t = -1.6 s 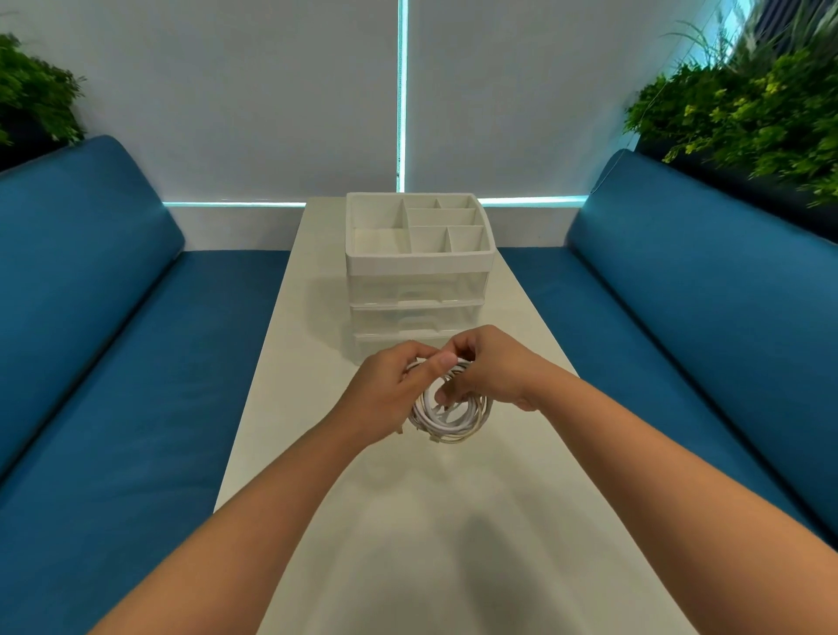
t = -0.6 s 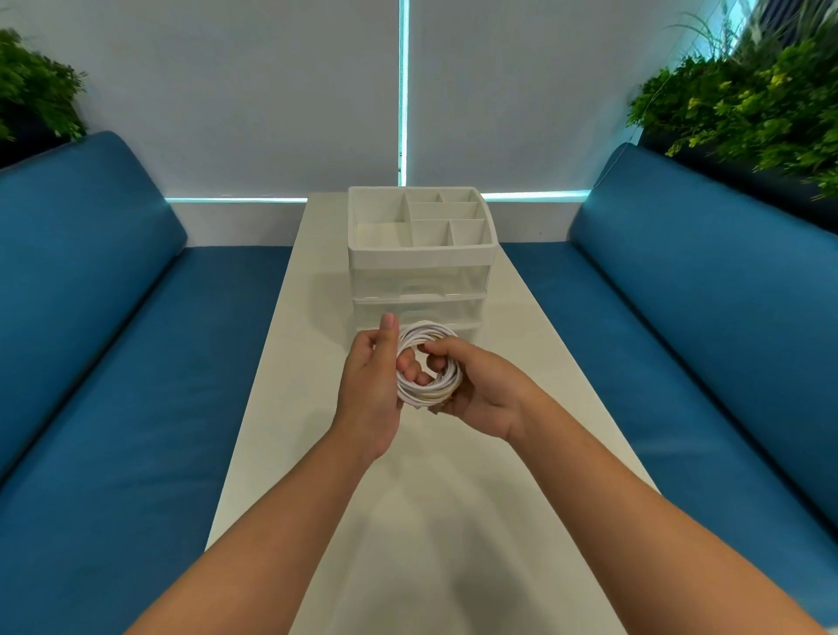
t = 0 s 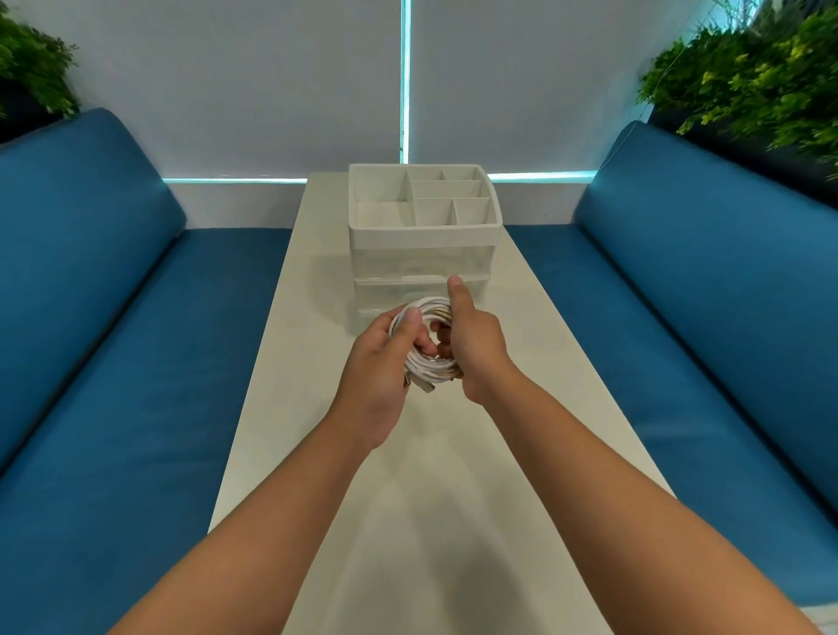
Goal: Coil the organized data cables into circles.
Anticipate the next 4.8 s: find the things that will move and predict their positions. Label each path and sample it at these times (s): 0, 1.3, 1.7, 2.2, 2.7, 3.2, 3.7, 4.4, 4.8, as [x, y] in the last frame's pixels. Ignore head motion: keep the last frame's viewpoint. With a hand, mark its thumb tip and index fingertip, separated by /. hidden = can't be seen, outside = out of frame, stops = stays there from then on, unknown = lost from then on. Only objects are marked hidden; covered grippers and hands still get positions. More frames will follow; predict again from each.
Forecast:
coiled white data cables: [427, 342] [431, 353] [436, 345] [416, 340] [420, 326] [401, 334] [420, 338] [431, 333] [428, 335]
left hand: [415, 311]/[431, 333] [405, 309]/[401, 294] [444, 315]/[434, 303] [404, 312]/[408, 292] [403, 305]/[401, 289] [375, 309]/[379, 302] [406, 304]/[417, 297] [416, 314]/[422, 286] [423, 313]/[427, 283]
right hand: [456, 276]/[428, 320] [444, 310]/[441, 332] [467, 281]/[450, 323] [425, 320]/[416, 320] [436, 306]/[422, 301] [420, 316]/[405, 312] [422, 320]/[416, 327] [433, 336]/[423, 322] [444, 309]/[426, 315]

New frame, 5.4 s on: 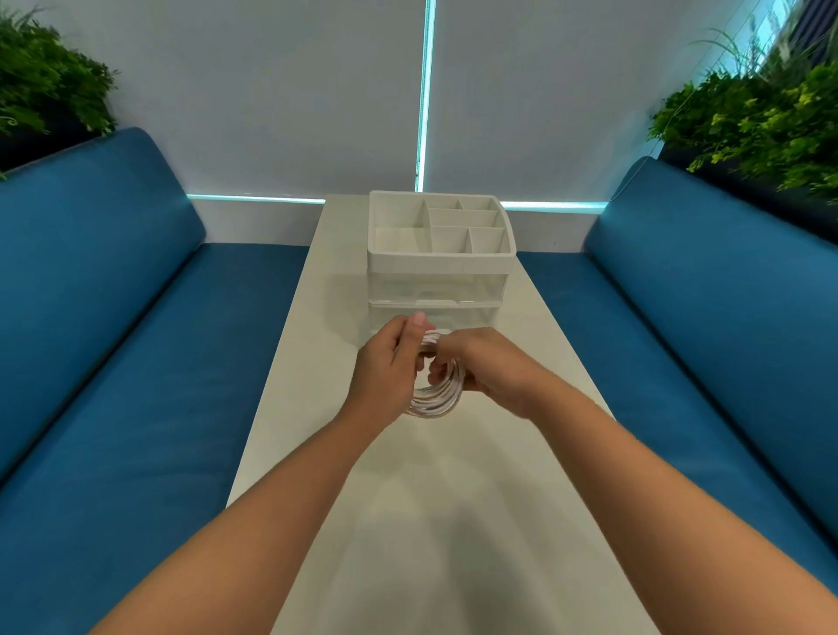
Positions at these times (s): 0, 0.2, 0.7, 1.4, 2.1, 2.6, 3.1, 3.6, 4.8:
coiled white data cables: [433, 374] [436, 391] [441, 384] [433, 382] [432, 374] [431, 344] [424, 356] [406, 370] [408, 380]
left hand: [417, 313]/[435, 333] [439, 323]/[450, 337] [436, 331]/[438, 348] [427, 338]/[434, 339] [398, 329]/[425, 322] [376, 332]/[409, 336] [419, 314]/[399, 308] [391, 335]/[398, 327] [399, 351]/[400, 320]
right hand: [435, 357]/[421, 367] [441, 367]/[427, 376] [432, 354]/[433, 362] [436, 331]/[433, 351] [433, 342]/[429, 343] [445, 316]/[439, 318] [433, 330]/[428, 329] [411, 343]/[410, 344] [420, 347]/[407, 341]

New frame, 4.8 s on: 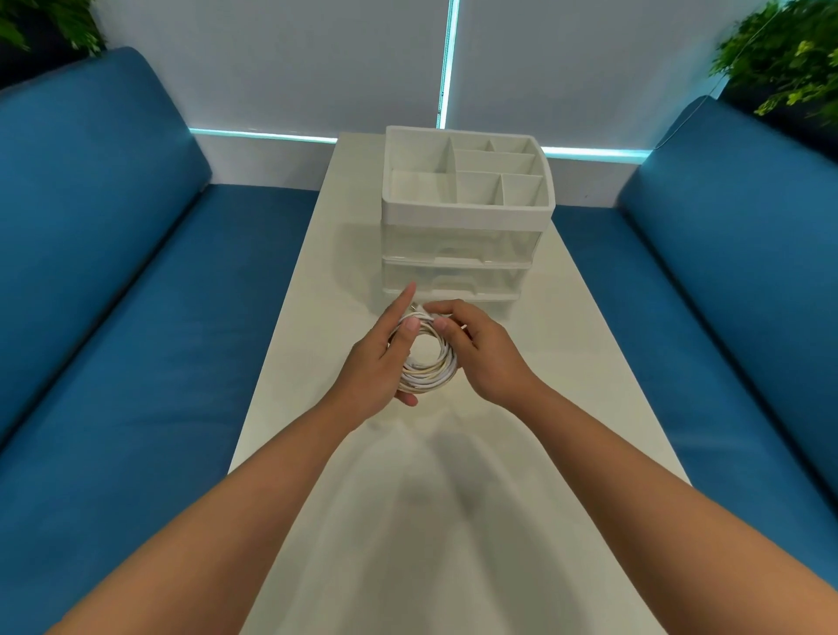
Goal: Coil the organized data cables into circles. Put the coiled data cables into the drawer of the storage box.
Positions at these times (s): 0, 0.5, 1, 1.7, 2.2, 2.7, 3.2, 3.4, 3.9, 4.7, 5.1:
coiled white data cables: [423, 351] [395, 336] [377, 338] [370, 334] [378, 320] [451, 278] [477, 287] [473, 282] [466, 287] [460, 307] [460, 303]
clear plastic drawer: [453, 280] [453, 280] [451, 278] [461, 302] [466, 308] stops
left hand: [415, 318]/[417, 283] [381, 304]/[392, 293] [361, 309]/[371, 298] [353, 303]/[364, 291] [359, 286]/[370, 275] [436, 240]/[449, 232] [466, 251]/[479, 238] [466, 245]/[476, 232] [456, 254]/[457, 263] [450, 296]/[438, 268] [453, 281]/[443, 266]
right hand: [439, 315]/[423, 307] [461, 298]/[453, 294] [462, 282]/[453, 284] [470, 332]/[463, 334] [467, 347]/[459, 353] [474, 272]/[451, 274] [485, 270]/[472, 273] [484, 268]/[469, 263] [471, 282]/[463, 282] [464, 302]/[475, 287] [471, 288]/[490, 273]

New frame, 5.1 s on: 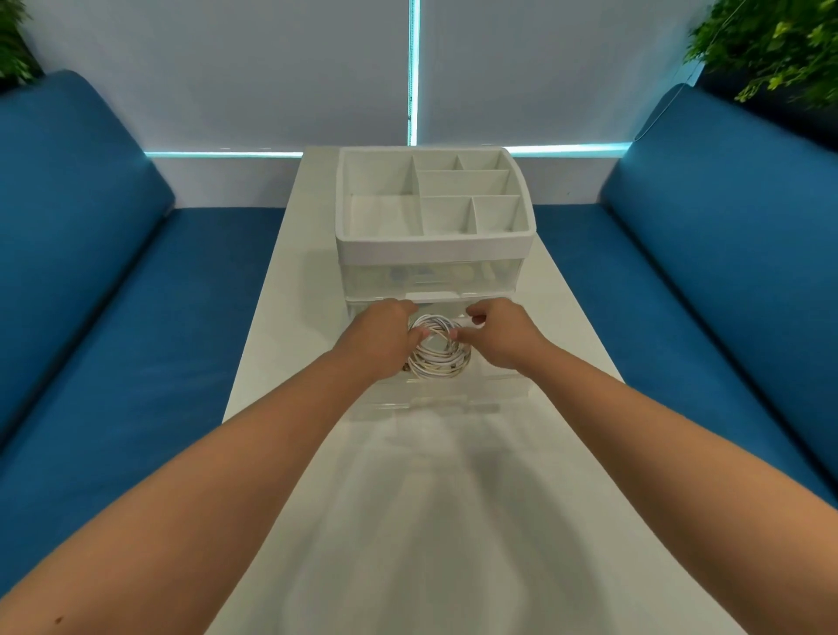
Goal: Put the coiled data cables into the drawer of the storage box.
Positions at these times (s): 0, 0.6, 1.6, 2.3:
clear plastic drawer: [439, 369] [439, 369] [430, 318] [434, 316]
left hand: [427, 324]/[415, 304] [422, 242]/[417, 217] [404, 236]/[417, 220] [422, 228]/[402, 184]
right hand: [449, 329]/[469, 307] [467, 380]/[500, 351] [450, 294]/[503, 276] [510, 274]/[541, 239]

